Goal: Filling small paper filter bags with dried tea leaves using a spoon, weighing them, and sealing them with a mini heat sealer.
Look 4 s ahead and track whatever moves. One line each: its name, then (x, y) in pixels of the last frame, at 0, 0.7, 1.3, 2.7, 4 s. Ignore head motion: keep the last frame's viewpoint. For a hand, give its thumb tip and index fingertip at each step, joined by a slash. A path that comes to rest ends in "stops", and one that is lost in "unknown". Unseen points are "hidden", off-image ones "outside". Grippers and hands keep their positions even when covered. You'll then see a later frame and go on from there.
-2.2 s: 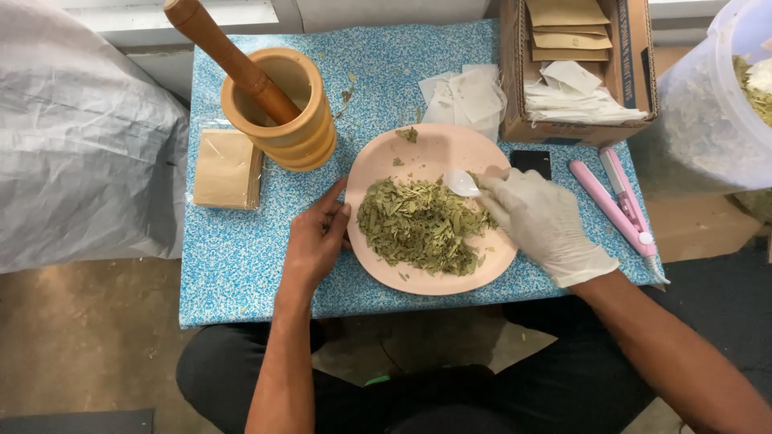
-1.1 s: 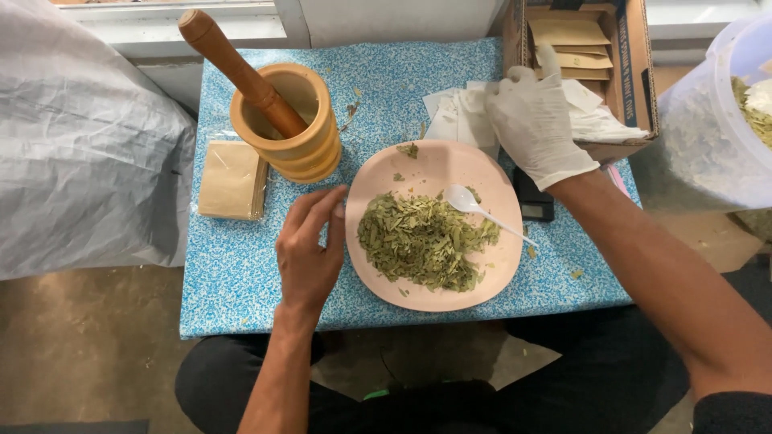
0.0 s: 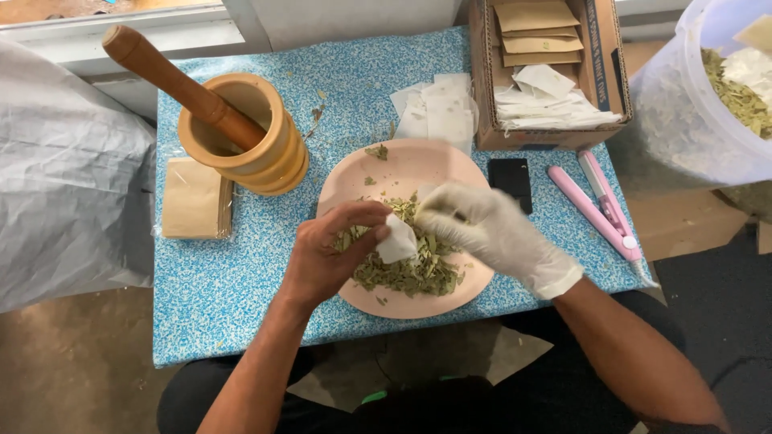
white plastic spoon: hidden hidden hidden (481, 183) (463, 229)
white paper filter bag: (397, 240) (380, 237) (382, 226) (342, 218) (344, 223)
left hand: (388, 230)/(391, 210) (370, 214)/(374, 192) (395, 240)/(388, 192) (354, 228)/(349, 182) (358, 236)/(359, 188)
right hand: (416, 216)/(410, 215) (400, 245)/(393, 211) (403, 232)/(392, 222) (490, 180)/(492, 175) (464, 230)/(457, 222)

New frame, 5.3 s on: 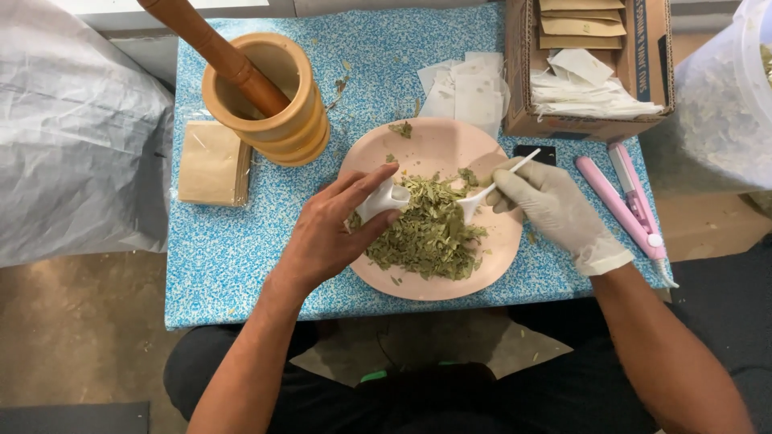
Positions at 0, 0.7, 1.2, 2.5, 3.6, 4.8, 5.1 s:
white plastic spoon: (492, 187) (500, 176) (482, 190) (470, 190) (490, 190) (465, 204) (464, 197)
white paper filter bag: (381, 200) (393, 207) (393, 207) (407, 220) (411, 218) (422, 210) (423, 189)
left hand: (395, 216)/(394, 164) (403, 219)/(405, 169) (403, 220)/(405, 171) (412, 222)/(417, 176) (390, 199)/(391, 148) (398, 192)/(390, 141) (410, 196)/(395, 135)
right hand: (496, 174)/(485, 178) (515, 160)/(503, 165) (491, 176)/(481, 178) (468, 183)/(454, 179) (501, 193)/(482, 179) (450, 199)/(441, 196) (451, 192)/(454, 187)

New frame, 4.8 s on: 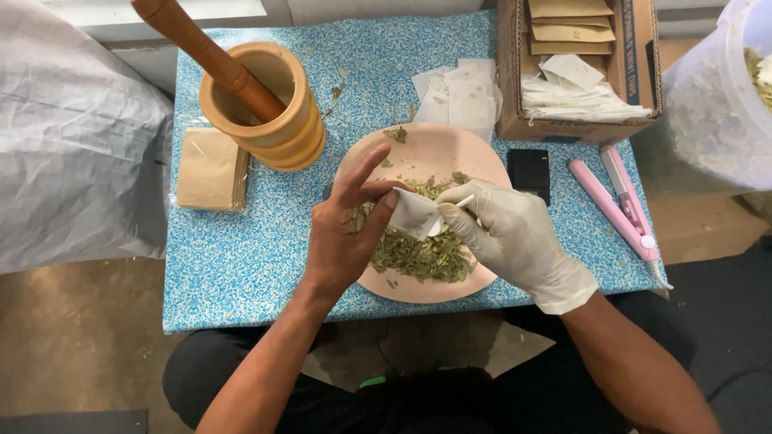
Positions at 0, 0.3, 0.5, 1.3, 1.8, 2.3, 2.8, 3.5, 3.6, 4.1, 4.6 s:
white plastic spoon: (456, 207) (456, 201) (452, 207) (515, 175) (475, 205) (512, 182) (502, 165) (486, 179) (491, 176) (514, 168) (496, 177)
white paper filter bag: (414, 213) (415, 193) (419, 194) (412, 202) (423, 210) (401, 201) (362, 191) (383, 206) (388, 208) (405, 215) (408, 215)
left hand: (390, 196)/(381, 146) (402, 200)/(386, 140) (440, 227)/(406, 157) (416, 222)/(406, 166) (424, 231)/(417, 170) (410, 222)/(407, 170) (374, 209)/(364, 155) (391, 229)/(389, 175) (396, 231)/(394, 178) (413, 235)/(410, 185) (414, 237)/(411, 185)
right hand: (441, 203)/(433, 200) (443, 196)/(446, 191) (439, 200)/(444, 198) (547, 165)/(522, 161) (465, 200)/(455, 196) (532, 167)/(502, 169) (516, 150)/(503, 159) (496, 158)/(481, 170) (504, 155)/(486, 166) (532, 147)/(509, 160) (508, 158)/(486, 167)

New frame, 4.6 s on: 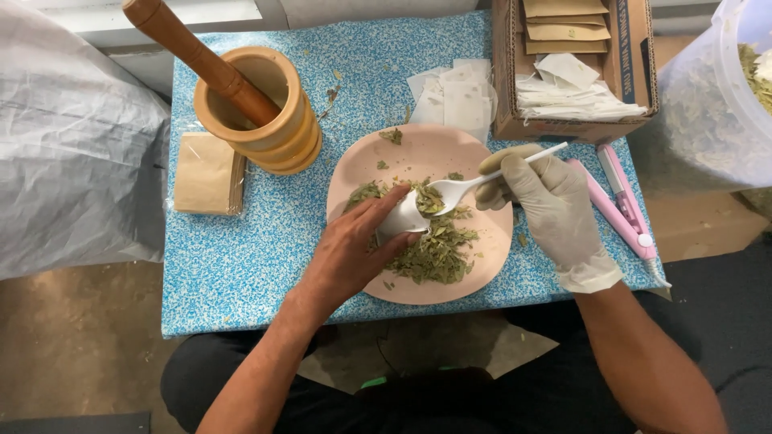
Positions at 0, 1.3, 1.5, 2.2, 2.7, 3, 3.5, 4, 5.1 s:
white plastic spoon: (490, 177) (507, 157) (507, 155) (460, 185) (487, 169) (504, 164) (492, 170) (474, 190) (448, 217)
white paper filter bag: (404, 216) (384, 199) (363, 190) (370, 196) (380, 204) (395, 210) (400, 211) (397, 209) (379, 195)
left hand: (410, 237)/(407, 186) (398, 220)/(384, 169) (382, 210)/(361, 159) (383, 219)/(367, 164) (394, 228)/(380, 173) (403, 232)/(396, 181) (413, 233)/(402, 182) (412, 227)/(399, 175) (391, 215)/(371, 166)
right hand: (502, 158)/(480, 167) (522, 146)/(509, 148) (525, 145)/(508, 148) (467, 169)/(455, 180) (503, 145)/(484, 158) (526, 142)/(499, 156) (513, 151)/(488, 161) (490, 183)/(470, 181) (459, 223)/(452, 213)

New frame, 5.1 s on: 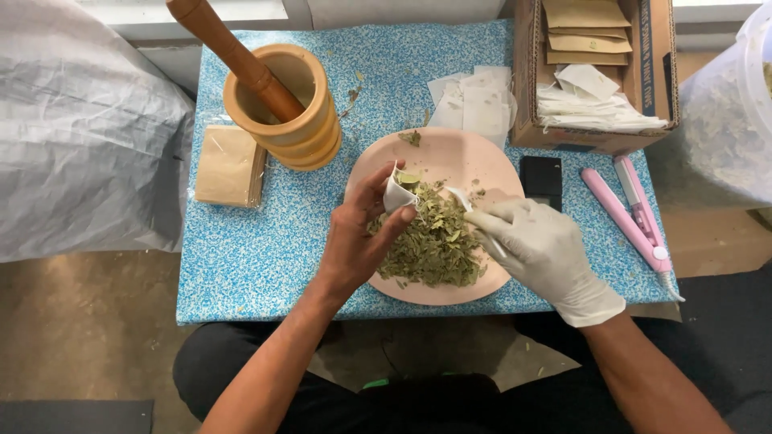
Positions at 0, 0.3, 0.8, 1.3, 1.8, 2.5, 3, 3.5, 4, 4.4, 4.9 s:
white plastic spoon: (472, 215) (465, 213) (469, 208) (459, 201) stops
white paper filter bag: (399, 193) (396, 189) (397, 188) (408, 193) (426, 202) (437, 199) (436, 198) (436, 202) (437, 209) (439, 212) (435, 206)
left hand: (411, 213)/(392, 164) (407, 210)/(389, 159) (408, 209)/(389, 157) (417, 211)/(399, 162) (434, 223)/(417, 171) (413, 203)/(425, 184) (409, 203)/(413, 194) (417, 205)/(418, 197) (421, 209)/(420, 203) (423, 213)/(424, 203) (407, 201)/(414, 197)
right hand: (476, 224)/(470, 214) (477, 230)/(461, 220) (481, 231)/(458, 216) (463, 233)/(465, 202) (438, 216)/(452, 206) (460, 199)/(459, 190) (464, 194)/(466, 185) (454, 197)/(449, 184) (460, 198)/(446, 165) (449, 206)/(437, 186) (459, 197)/(461, 174)

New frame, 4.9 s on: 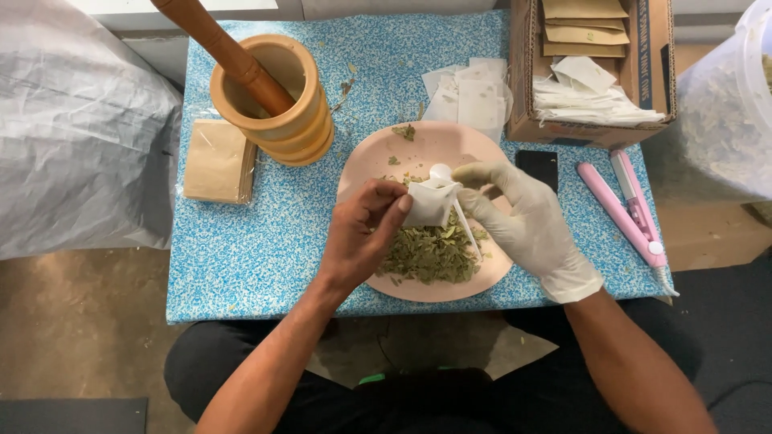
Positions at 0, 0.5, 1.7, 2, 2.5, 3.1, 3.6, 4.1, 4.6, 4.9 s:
white plastic spoon: (458, 210) (458, 210) (458, 210) (458, 210) (458, 206) (469, 186) (473, 192) (478, 194) (499, 177) (494, 182)
white paper filter bag: (431, 203) (428, 216) (436, 187) (432, 189) (396, 165) (390, 167) (388, 171) (393, 180) (404, 199) (407, 201)
left hand: (401, 198)/(409, 194) (413, 205)/(431, 197) (411, 205)/(419, 181) (408, 203)/(416, 186) (375, 177)/(382, 164) (370, 173)/(371, 164) (368, 173)/(363, 158) (368, 178)/(373, 169) (398, 200)/(393, 179) (397, 199)/(399, 188)
right hand: (455, 194)/(456, 170) (447, 201)/(440, 190) (455, 189)/(449, 174) (455, 186)/(448, 171) (459, 222)/(478, 219) (481, 195)/(487, 194) (490, 195)/(476, 192) (494, 191)/(487, 191) (532, 172)/(514, 169) (530, 177)/(511, 174)

